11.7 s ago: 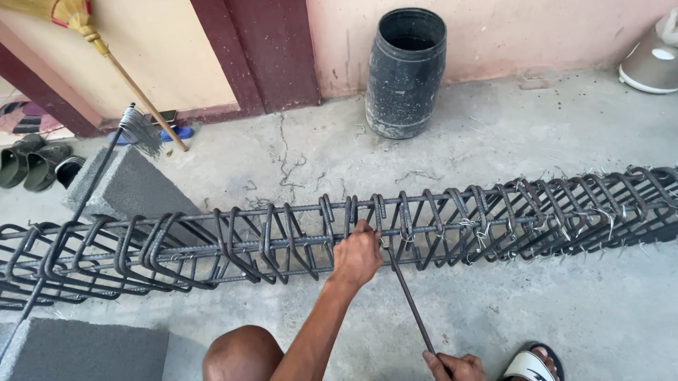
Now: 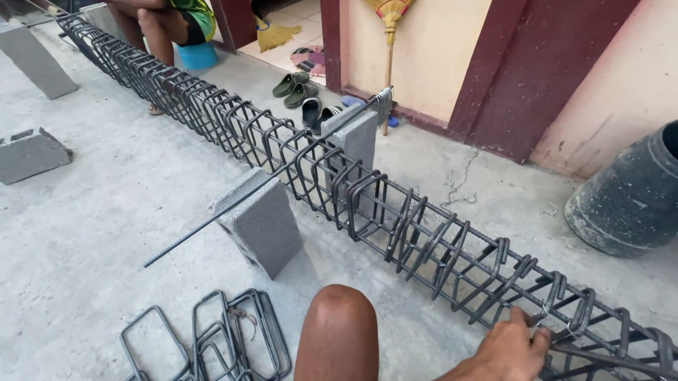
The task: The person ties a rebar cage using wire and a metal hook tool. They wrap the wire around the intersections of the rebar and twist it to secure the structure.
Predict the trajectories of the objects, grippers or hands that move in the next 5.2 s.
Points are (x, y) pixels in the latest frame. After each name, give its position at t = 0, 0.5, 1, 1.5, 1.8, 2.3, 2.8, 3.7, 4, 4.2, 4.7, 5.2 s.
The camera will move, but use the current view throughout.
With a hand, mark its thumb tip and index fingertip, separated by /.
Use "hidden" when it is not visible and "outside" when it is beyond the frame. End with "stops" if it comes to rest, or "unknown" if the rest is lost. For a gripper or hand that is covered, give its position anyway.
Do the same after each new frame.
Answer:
thin silver tie wire: hidden hidden (534, 297) outside (550, 342) (563, 352) (538, 346) (536, 353) (513, 340) (515, 335) (507, 334) (508, 327)
left hand: (544, 334)/(524, 327) (499, 277)/(493, 263) (524, 286)/(561, 284) (559, 358)/(593, 357) (540, 341)/(536, 340) (534, 341)/(528, 341) (521, 344)/(518, 350) (507, 353)/(485, 353) (489, 315)/(482, 314) (498, 311)/(501, 300) (507, 302)/(500, 316) (517, 306)/(512, 322)

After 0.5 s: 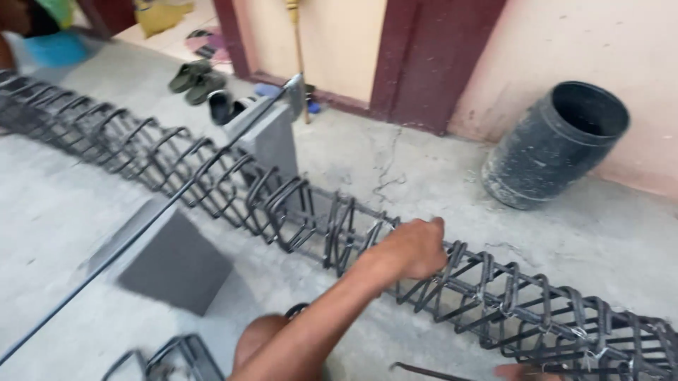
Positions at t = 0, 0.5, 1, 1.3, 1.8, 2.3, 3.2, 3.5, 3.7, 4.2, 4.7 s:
thin silver tie wire: hidden (473, 265) (483, 359) (492, 304) (504, 308) (483, 304) (482, 311) (461, 305) (462, 299) (455, 301) (455, 294)
left hand: (439, 253)/(434, 239) (463, 257)/(496, 248) (500, 321)/(528, 313) (483, 306)/(479, 304) (479, 302)/(474, 303) (469, 305)/(467, 311) (457, 317)/(439, 321) (437, 287)/(431, 287) (445, 281)/(446, 270) (451, 272)/(447, 285) (460, 273)/(458, 289)

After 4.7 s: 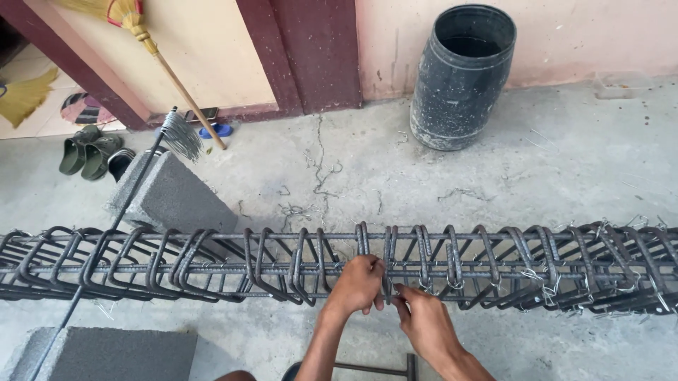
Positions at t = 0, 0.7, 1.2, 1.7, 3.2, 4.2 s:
thin silver tie wire: (388, 286) (383, 282) (383, 279) (385, 276) (389, 285) (403, 280)
left hand: (381, 266)/(385, 282) (373, 250)/(377, 264) (369, 253)/(367, 267) (378, 262)/(362, 273) (389, 292)/(371, 294) (393, 270)/(379, 297)
right hand: (399, 309)/(395, 299) (397, 301)/(390, 295) (398, 302)/(390, 294) (405, 301)/(397, 289) (409, 300)/(405, 310) (430, 301)/(426, 304)

